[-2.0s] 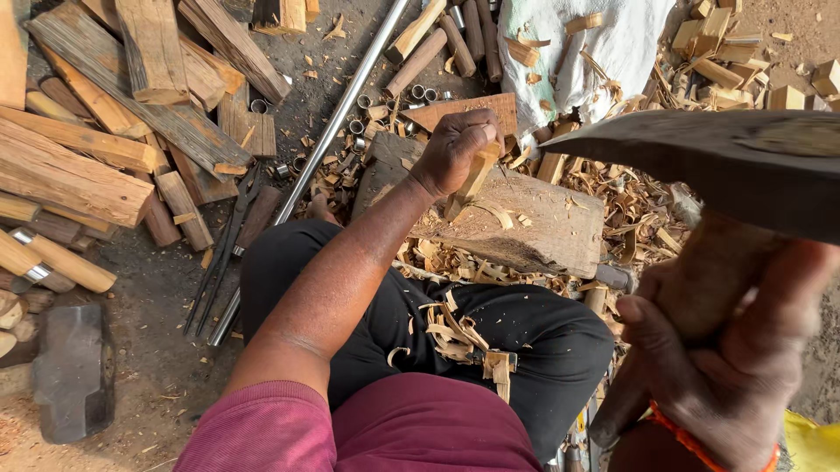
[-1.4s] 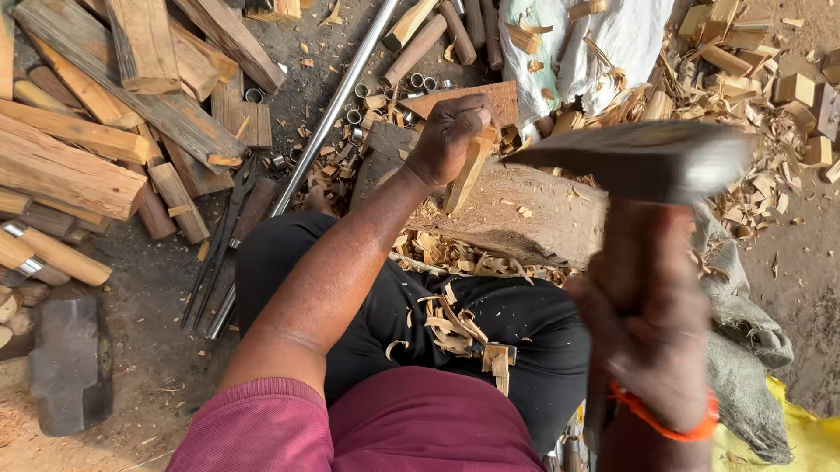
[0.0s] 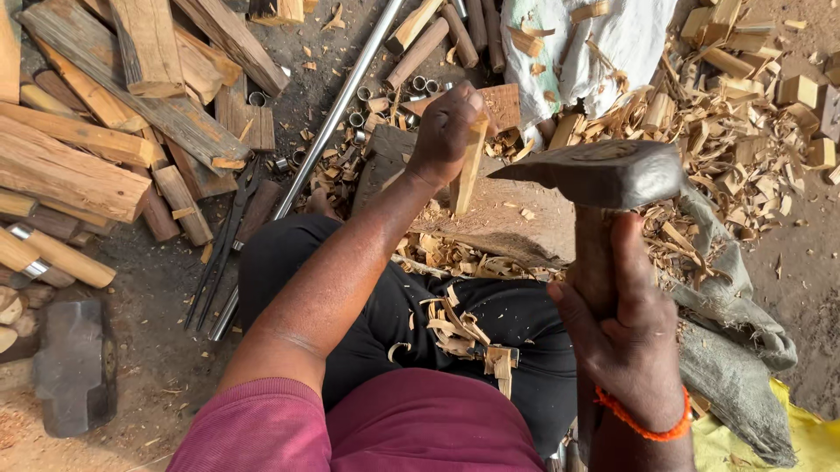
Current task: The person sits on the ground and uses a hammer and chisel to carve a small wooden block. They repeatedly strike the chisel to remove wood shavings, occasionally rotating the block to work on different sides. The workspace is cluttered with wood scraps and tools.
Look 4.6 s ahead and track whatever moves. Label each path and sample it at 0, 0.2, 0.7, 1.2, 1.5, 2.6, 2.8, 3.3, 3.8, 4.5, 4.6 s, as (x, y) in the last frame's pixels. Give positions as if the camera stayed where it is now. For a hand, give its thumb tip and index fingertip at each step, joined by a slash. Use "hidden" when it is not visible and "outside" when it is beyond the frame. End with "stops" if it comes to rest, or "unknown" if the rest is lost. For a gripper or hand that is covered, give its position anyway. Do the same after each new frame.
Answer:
tapered wooden block: (469, 167) (479, 157) (484, 126) (463, 165) (459, 169) (443, 166) (461, 167) (451, 167) (465, 173) (450, 165) (449, 165)
steel adze with wooden handle: (598, 233) (506, 237) (509, 241) (536, 239) (536, 239) (534, 232) (533, 229) (538, 242) (540, 262) (538, 251) (539, 250)
left hand: (473, 103)/(479, 118) (486, 106)/(472, 125) (502, 110)/(487, 118) (480, 105)/(481, 108) (473, 110)/(476, 122) (450, 109)/(458, 129) (487, 122)/(485, 137) (459, 112)/(464, 134) (482, 121)/(480, 141) (451, 86)/(482, 131) (452, 93)/(479, 129)
right hand: (554, 290)/(620, 219) (496, 283)/(520, 209) (497, 286)/(518, 214) (515, 290)/(546, 217) (516, 288)/(553, 207) (515, 270)/(552, 212) (511, 268)/(551, 210) (516, 283)/(555, 216) (504, 304)/(552, 223) (518, 291)/(560, 233) (518, 290)/(558, 227)

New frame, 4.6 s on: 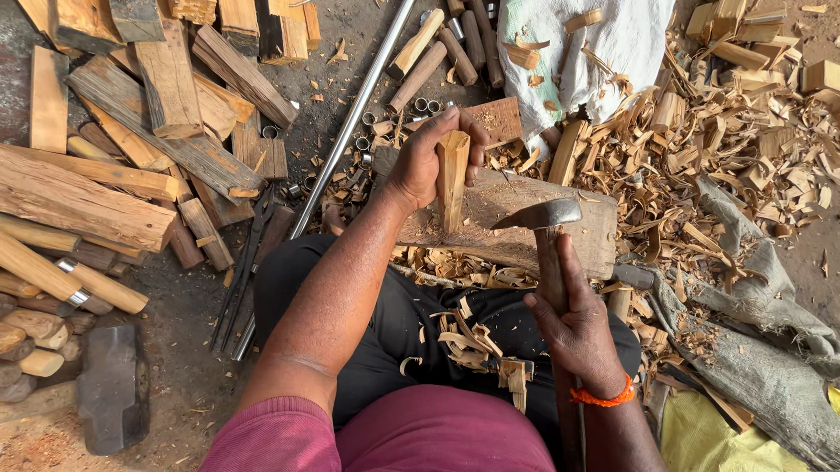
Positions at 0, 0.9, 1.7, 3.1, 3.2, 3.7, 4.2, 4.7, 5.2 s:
tapered wooden block: (451, 180) (470, 187) (470, 190) (464, 181) (465, 178) (468, 181) (466, 184) (466, 192) (471, 201)
steel adze with wooden handle: (550, 258) (531, 234) (625, 249) (548, 258) (547, 258) (546, 258) (547, 260) (549, 246) (598, 224)
left hand: (449, 110)/(479, 143) (483, 146)/(493, 164) (479, 140)/(491, 158) (483, 130)/(483, 128) (470, 115)/(486, 128) (471, 124)/(490, 146) (464, 117)/(484, 149) (476, 149)/(486, 160) (482, 160)/(489, 170)
right hand: (532, 300)/(567, 234) (523, 291)/(549, 204) (588, 311)/(652, 217) (528, 300)/(562, 236) (527, 300)/(560, 235) (523, 297)/(569, 230) (517, 297)/(596, 246) (542, 298)/(565, 224) (564, 286)/(632, 194)

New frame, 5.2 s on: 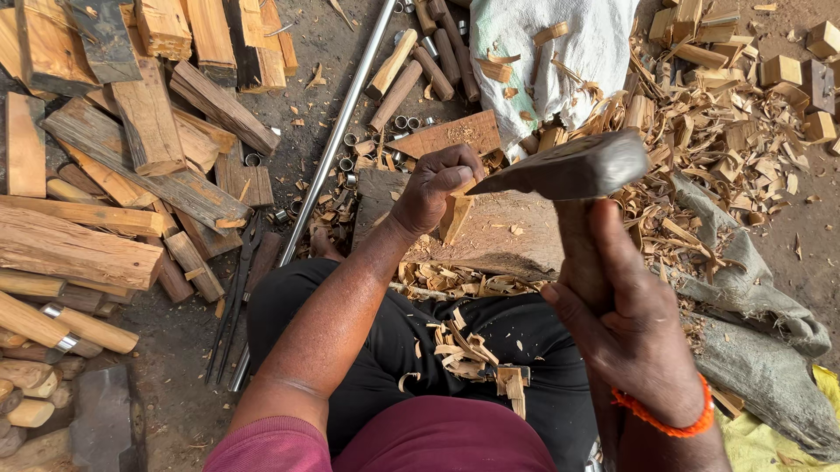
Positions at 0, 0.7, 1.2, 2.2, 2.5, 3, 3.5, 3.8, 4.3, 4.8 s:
tapered wooden block: (457, 214) (457, 217) (459, 213) (452, 201) (446, 205) (455, 200) stops
steel adze with wooden handle: (580, 233) (546, 240) (561, 244) (525, 235) (510, 243) (524, 239) (512, 243) (610, 238) (546, 251) (521, 259)
left hand: (464, 174)/(472, 182) (469, 172)/(475, 184) (467, 171)/(475, 184) (456, 159)/(467, 173) (445, 153)/(462, 170) (457, 154)/(469, 173) (456, 150)/(469, 169) (456, 150)/(470, 166) (451, 142)/(467, 160) (469, 154)/(467, 162)
right hand: (553, 294)/(609, 204) (536, 304)/(565, 209) (539, 303)/(585, 216) (517, 291)/(544, 208) (504, 291)/(526, 218) (514, 295)/(537, 211) (507, 296)/(525, 212) (577, 293)/(644, 204) (528, 305)/(559, 227) (513, 303)/(532, 234)

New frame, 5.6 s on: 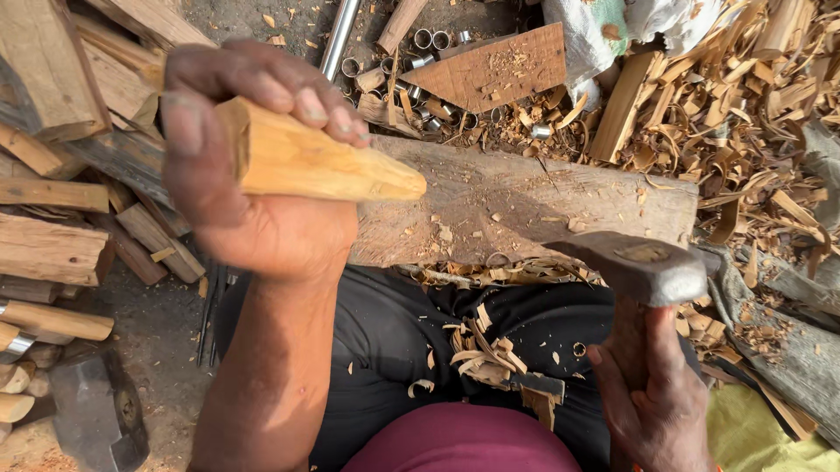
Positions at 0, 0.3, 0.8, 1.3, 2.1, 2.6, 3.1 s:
tapered wooden block: (315, 160) (371, 186) (487, 197) (365, 152) (472, 219) (545, 277) (505, 180)
steel adze with wooden handle: (633, 321) (639, 329) (608, 285) (618, 306) (635, 366) (604, 303) (601, 287)
left hand: (187, 128)/(274, 121) (275, 164)/(376, 181) (494, 137)/(518, 165) (271, 93)/(340, 116) (466, 173)/(499, 203) (547, 247)/(530, 250) (497, 158)/(518, 162)
right hand: (597, 355)/(671, 295) (595, 365)/(671, 319) (579, 320)/(637, 257) (583, 349)/(656, 296) (587, 397)/(627, 355) (567, 346)/(627, 277) (566, 328)/(633, 262)

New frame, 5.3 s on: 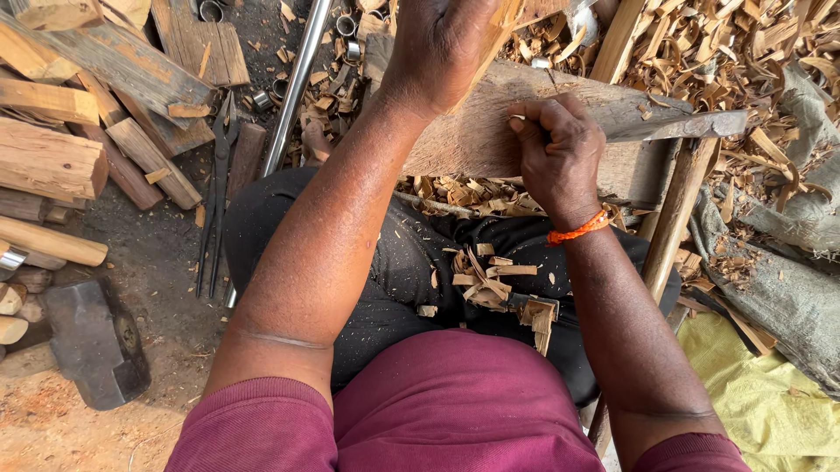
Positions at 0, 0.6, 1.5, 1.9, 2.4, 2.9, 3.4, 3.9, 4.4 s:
tapered wooden block: (493, 39) (486, 40) (467, 71) (500, 98) (497, 109) (505, 114) (503, 112) (504, 116) (507, 98)
steel adze with wooden handle: (685, 184) (685, 184) (678, 201) (678, 192) (723, 238) (726, 244) (681, 206) (636, 189) (615, 182)
left hand: outside/(499, 0) outside/(493, 1) (445, 14)/(478, 57) (506, 14)/(526, 56) (508, 47)/(523, 70) (523, 59)/(536, 79) (524, 52)/(534, 72) (521, 51)/(532, 76) (520, 31)/(534, 59)
right hand: (514, 119)/(517, 112) (504, 125)/(504, 117) (648, 240)/(701, 213) (616, 251)/(695, 198) (628, 301)/(755, 222) (613, 293)/(767, 209) (599, 280)/(704, 183) (587, 267)/(686, 172) (583, 250)/(674, 149)

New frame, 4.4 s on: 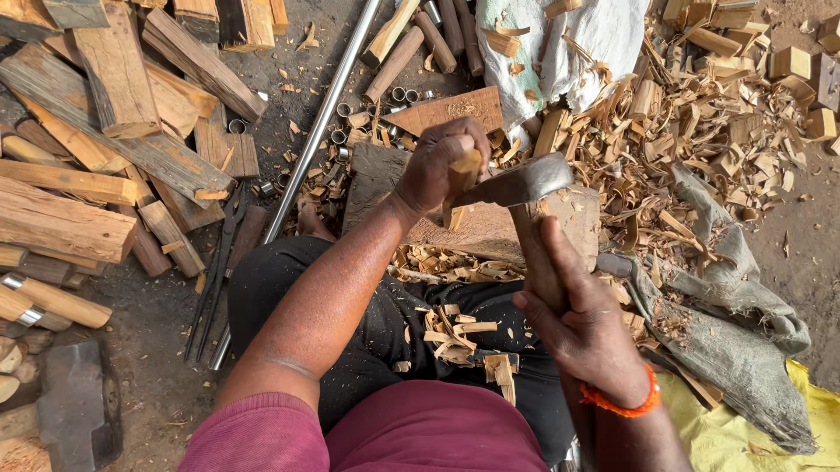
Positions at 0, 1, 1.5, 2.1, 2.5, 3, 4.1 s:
steel adze with wooden handle: (534, 236) (524, 234) (515, 237) (512, 243) (514, 248) (624, 231) (564, 219)
left hand: (465, 139)/(479, 158) (464, 133)/(480, 150) (465, 128)/(482, 146) (464, 134)/(480, 151) (462, 127)/(477, 142) (460, 121)/(482, 155) (474, 137)/(487, 157)
right hand: (527, 298)/(569, 212) (514, 298)/(544, 213) (511, 303)/(531, 225) (512, 306)/(531, 225) (504, 309)/(516, 231) (575, 308)/(670, 219) (551, 294)/(601, 206)

